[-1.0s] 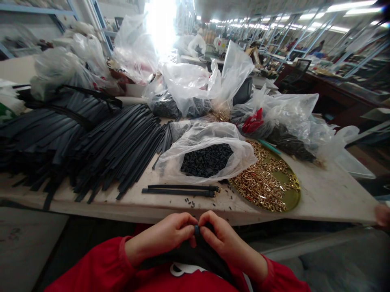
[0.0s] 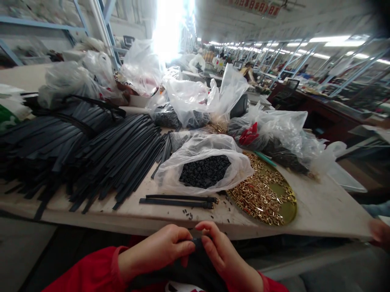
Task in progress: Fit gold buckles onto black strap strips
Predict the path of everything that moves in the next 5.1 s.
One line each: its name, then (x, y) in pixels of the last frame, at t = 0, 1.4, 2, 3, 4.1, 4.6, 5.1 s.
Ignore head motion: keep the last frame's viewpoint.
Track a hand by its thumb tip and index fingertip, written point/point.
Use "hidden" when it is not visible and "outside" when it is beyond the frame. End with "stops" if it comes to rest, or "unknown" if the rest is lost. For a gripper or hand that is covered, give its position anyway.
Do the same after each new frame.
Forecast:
black strap with gold buckle: (198, 245) (184, 199) stops
black strap strip: hidden (160, 149) (195, 182) (201, 244) (169, 208) (175, 211) (176, 220)
left hand: (195, 246)/(192, 259) (161, 161)/(158, 157) (178, 204)/(181, 199) (142, 223)/(140, 220) (179, 194)/(188, 199) (181, 210)/(188, 203) (184, 220)/(193, 215)
right hand: (204, 240)/(197, 233) (210, 206)/(212, 196) (222, 220)/(213, 208) (231, 246)/(225, 248) (197, 176)/(197, 174) (199, 175)/(197, 173) (204, 186)/(204, 181)

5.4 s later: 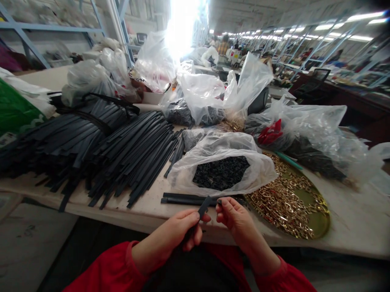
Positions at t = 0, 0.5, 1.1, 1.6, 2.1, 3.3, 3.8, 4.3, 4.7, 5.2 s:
black strap strip: (196, 221) (203, 211) (197, 212) (194, 220) (203, 217) (208, 227) (214, 217) (215, 232) (218, 218) (216, 215)
small black keeper loop: (219, 202) (215, 207) (208, 212) (209, 214) (208, 214) (207, 227) hidden hidden hidden hidden
gold buckle: hidden hidden hidden hidden hidden hidden hidden hidden (246, 203) (231, 206)
left hand: (201, 214)/(209, 221) (205, 211)/(207, 221) (205, 214)/(203, 220) (203, 221)/(205, 223) (205, 217)/(205, 227) (209, 229)/(209, 229) (215, 219)/(213, 226) (220, 233)/(214, 242) (223, 222)/(221, 228) (220, 220)/(220, 222)
right hand: (222, 201)/(220, 204) (217, 205)/(217, 207) (210, 211)/(208, 214) (209, 218)/(211, 224) (213, 215)/(212, 208) (211, 225)/(210, 225) (259, 192)/(257, 193) (264, 192)/(260, 193) (252, 198)/(250, 204) (224, 215)/(222, 213)

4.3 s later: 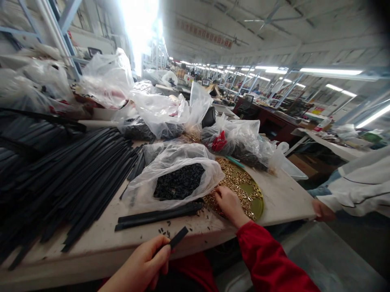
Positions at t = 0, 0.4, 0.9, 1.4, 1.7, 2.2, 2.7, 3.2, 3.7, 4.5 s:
black strap strip: (171, 244) (173, 229) (171, 227) (162, 219) (159, 221) (151, 237) (162, 246) (165, 245) (165, 248) (163, 236)
gold buckle: hidden (200, 207) (186, 213) (171, 221) (168, 222) (174, 226) (166, 241) (161, 246) (160, 250) (158, 236)
left hand: (174, 244)/(171, 256) (176, 231)/(177, 238) (176, 230)/(177, 232) (173, 222)/(172, 227) (167, 221)/(167, 229) (153, 242)/(152, 257) (162, 249)/(160, 258) (166, 247)/(161, 259) (165, 253)/(159, 262) (162, 240)/(160, 243)
right hand: (217, 193)/(215, 195) (204, 201)/(204, 207) (176, 224)/(177, 222) (172, 226)/(173, 221) (172, 222)/(173, 218) (175, 226)/(175, 219) (168, 238)/(168, 232) (169, 235)/(168, 246) (167, 239)/(166, 250) (165, 240)/(166, 243)

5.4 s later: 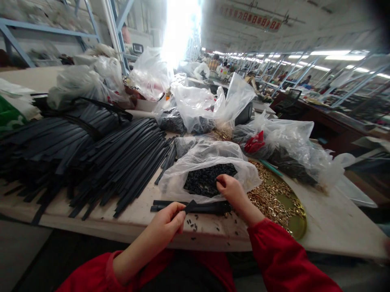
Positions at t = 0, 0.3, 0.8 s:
small black keeper loop: (218, 180) (202, 204) (203, 211)
right hand: (216, 184)/(214, 182) (203, 207)/(199, 206) (205, 213)/(199, 209)

